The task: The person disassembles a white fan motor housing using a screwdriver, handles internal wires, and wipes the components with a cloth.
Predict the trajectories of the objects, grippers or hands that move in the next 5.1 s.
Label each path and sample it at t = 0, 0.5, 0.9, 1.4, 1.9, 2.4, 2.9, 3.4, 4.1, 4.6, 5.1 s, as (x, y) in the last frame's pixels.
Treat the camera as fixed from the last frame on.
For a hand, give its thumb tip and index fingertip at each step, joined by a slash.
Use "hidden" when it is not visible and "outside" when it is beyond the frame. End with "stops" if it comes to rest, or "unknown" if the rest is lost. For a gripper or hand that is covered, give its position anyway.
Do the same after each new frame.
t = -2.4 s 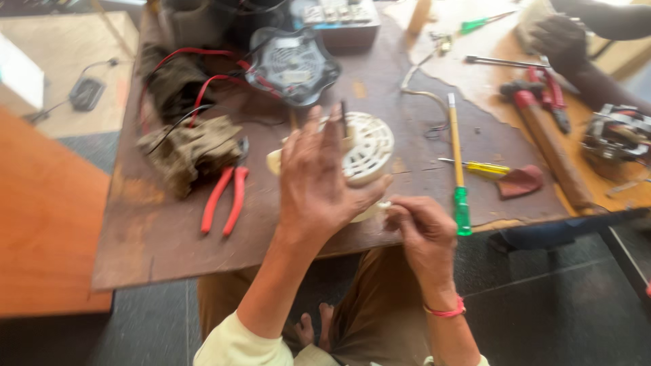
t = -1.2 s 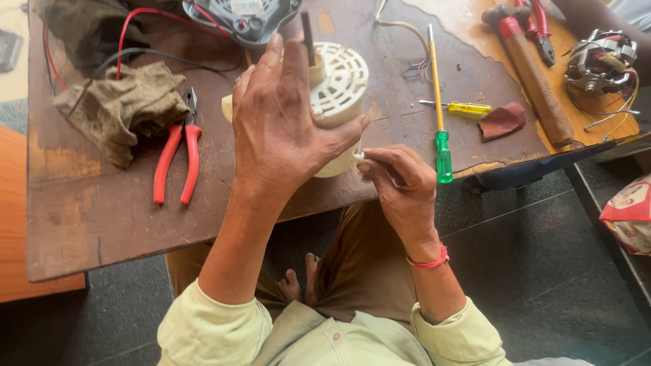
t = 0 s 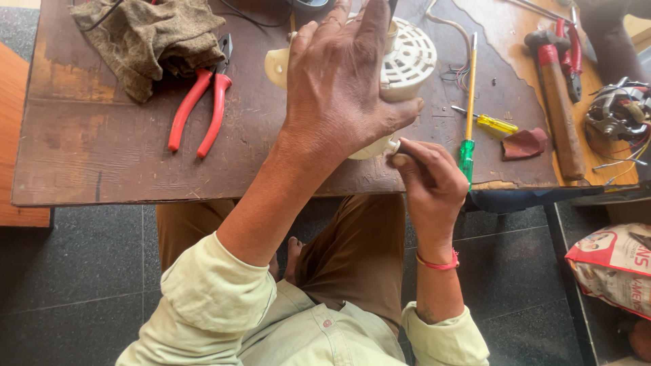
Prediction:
white fan motor housing: (395, 81) (397, 82) (398, 82) (412, 83) (417, 97) (445, 100) (483, 89) (478, 83) (423, 97) (413, 85) (430, 92)
left hand: (414, 102)/outside (419, 101)/outside (434, 97)/(392, 1) (446, 123)/(426, 4) (405, 139)/(418, 16) (385, 154)/(373, 89) (459, 72)/(473, 36) (474, 56)/(518, 0) (391, 38)/(385, 22) (384, 28)/outside (446, 5)/outside
right hand: (399, 158)/(403, 142) (407, 152)/(407, 139) (405, 147)/(408, 134) (408, 148)/(417, 135) (421, 153)/(431, 128) (440, 156)/(467, 130) (496, 152)/(514, 140) (524, 108)/(525, 101) (482, 137)/(496, 122) (430, 107)/(422, 99) (475, 95)/(474, 84)

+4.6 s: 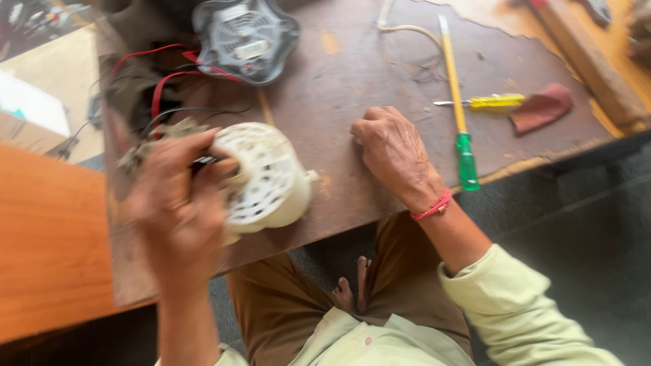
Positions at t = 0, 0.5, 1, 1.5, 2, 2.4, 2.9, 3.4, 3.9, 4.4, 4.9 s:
white fan motor housing: (260, 181) (261, 189) (255, 203) (246, 216) (241, 226) (239, 226) (240, 228) (246, 203) (249, 192) (252, 185) (255, 193)
long yellow screwdriver with green handle: (459, 117) (459, 117) (459, 117) (459, 117) (459, 117) (459, 117) (459, 117) (459, 117) (459, 117) (466, 100) (373, 252)
left hand: (218, 159)/(214, 137) (235, 135)/(236, 128) (237, 146)/(234, 132) (237, 156)/(230, 139) (227, 163)/(222, 147) (216, 166)/(212, 141) (216, 168)/(210, 149) (233, 163)/(224, 135) (229, 163)/(217, 148) (219, 156)/(218, 147) (236, 167)/(228, 157)
right hand: (368, 137)/(358, 134) (351, 141)/(341, 137) (264, 167)/(279, 162) (255, 168)/(261, 152) (258, 167)/(262, 158) (260, 154)/(259, 140) (265, 167)/(232, 148) (278, 159)/(236, 140) (445, 154)/(443, 142) (456, 106)/(469, 92) (372, 275)/(362, 233)

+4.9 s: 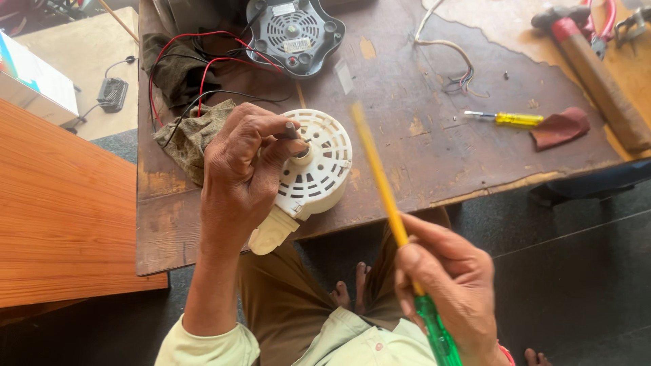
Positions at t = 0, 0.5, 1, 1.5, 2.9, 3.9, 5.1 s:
white fan motor housing: (310, 165) (316, 167) (320, 162) (325, 164) stops
long yellow screwdriver with green handle: (401, 236) (373, 229) (370, 217) (352, 218) (356, 206) (348, 202) (346, 207)
left hand: (295, 140)/(291, 129) (301, 145)/(301, 134) (299, 143)/(298, 136) (304, 141)/(299, 134) (304, 144)/(302, 137) stops
right hand: (410, 249)/(398, 213) (377, 245)/(366, 211) (372, 229)/(362, 197) (365, 227)/(353, 193) (369, 220)/(357, 189) (368, 211)/(355, 179) (362, 223)/(345, 194)

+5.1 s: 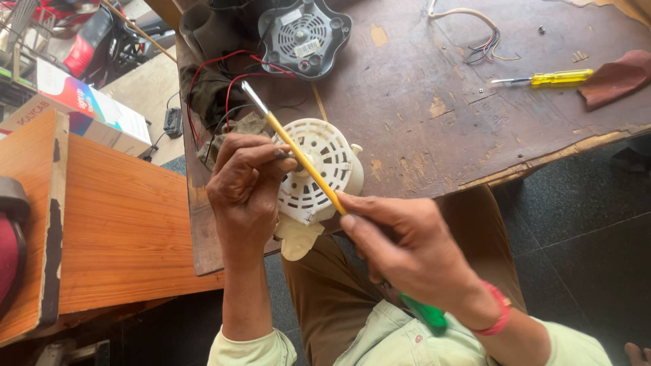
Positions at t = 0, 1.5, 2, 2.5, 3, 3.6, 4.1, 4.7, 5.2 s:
white fan motor housing: (317, 173) (292, 177) (300, 168) (314, 178) (325, 186) (316, 188) (303, 196) (342, 160) (314, 182)
long yellow screwdriver with green handle: (341, 208) (413, 114) (415, 113) (288, 144) stops
left hand: (290, 159)/(288, 151) (277, 149)/(268, 135) (268, 146)/(263, 130) (214, 167)/(212, 163) (240, 196)/(225, 182) (225, 194)/(251, 224) (227, 228)/(216, 221) (241, 236)/(209, 215) (250, 218)/(246, 201)
right hand: (355, 224)/(338, 196) (417, 121)/(417, 103) (416, 110)/(418, 106) (399, 200)/(415, 127) (358, 218)/(380, 129) (356, 216)/(367, 125) (364, 215)/(374, 125) (378, 207)/(385, 114) (373, 207)/(380, 115)

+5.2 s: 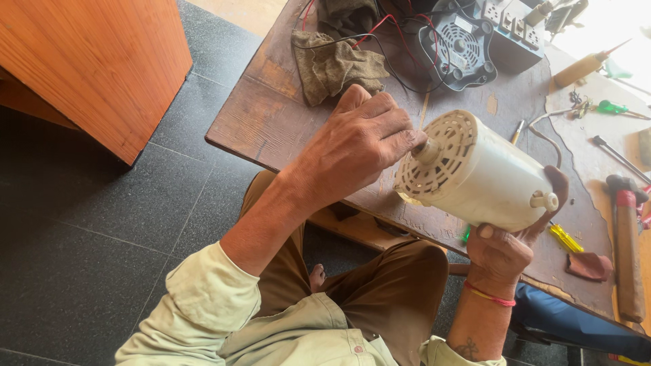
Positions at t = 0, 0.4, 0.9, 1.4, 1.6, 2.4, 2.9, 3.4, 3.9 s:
white fan motor housing: (478, 175) (477, 174) (474, 160) (484, 154) (488, 145) (463, 148) (460, 148) (472, 156) (470, 158)
crumpled khaki cloth: (336, 66) (336, 66) (336, 66) (336, 66) (336, 66) (336, 66) (336, 66) (336, 66) (359, 50)
left hand: (401, 150)/(420, 135) (395, 141)/(415, 129) (390, 125)/(397, 121) (428, 199)/(408, 122) (436, 192)/(403, 120) (434, 188)/(400, 133) (443, 183)/(419, 138) (439, 159)/(423, 138) (342, 74)/(349, 65)
right hand: (484, 230)/(551, 174) (484, 227)/(553, 172) (476, 216)/(552, 156) (498, 206)/(559, 160) (512, 199)/(563, 153) (518, 171)/(481, 146) (515, 169)/(501, 154) (528, 174)/(505, 160) (519, 184)/(525, 169)

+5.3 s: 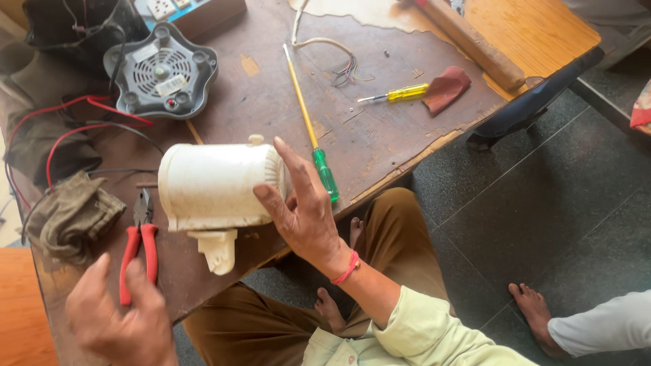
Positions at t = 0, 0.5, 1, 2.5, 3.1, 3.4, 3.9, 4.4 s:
left hand: (134, 274)/(112, 269) (298, 350)/(302, 320) outside (412, 186)/(412, 167) (452, 229)/(443, 213) (452, 241)/(459, 209) (407, 295)/(407, 275) (345, 304)/(345, 287)
right hand: (260, 190)/(282, 138) (353, 131)/(352, 125) (361, 94)/(348, 96) (415, 57)/(411, 53) (518, 169)/(524, 162) (506, 151)/(513, 144) (437, 253)/(464, 216) (385, 204)/(415, 174)

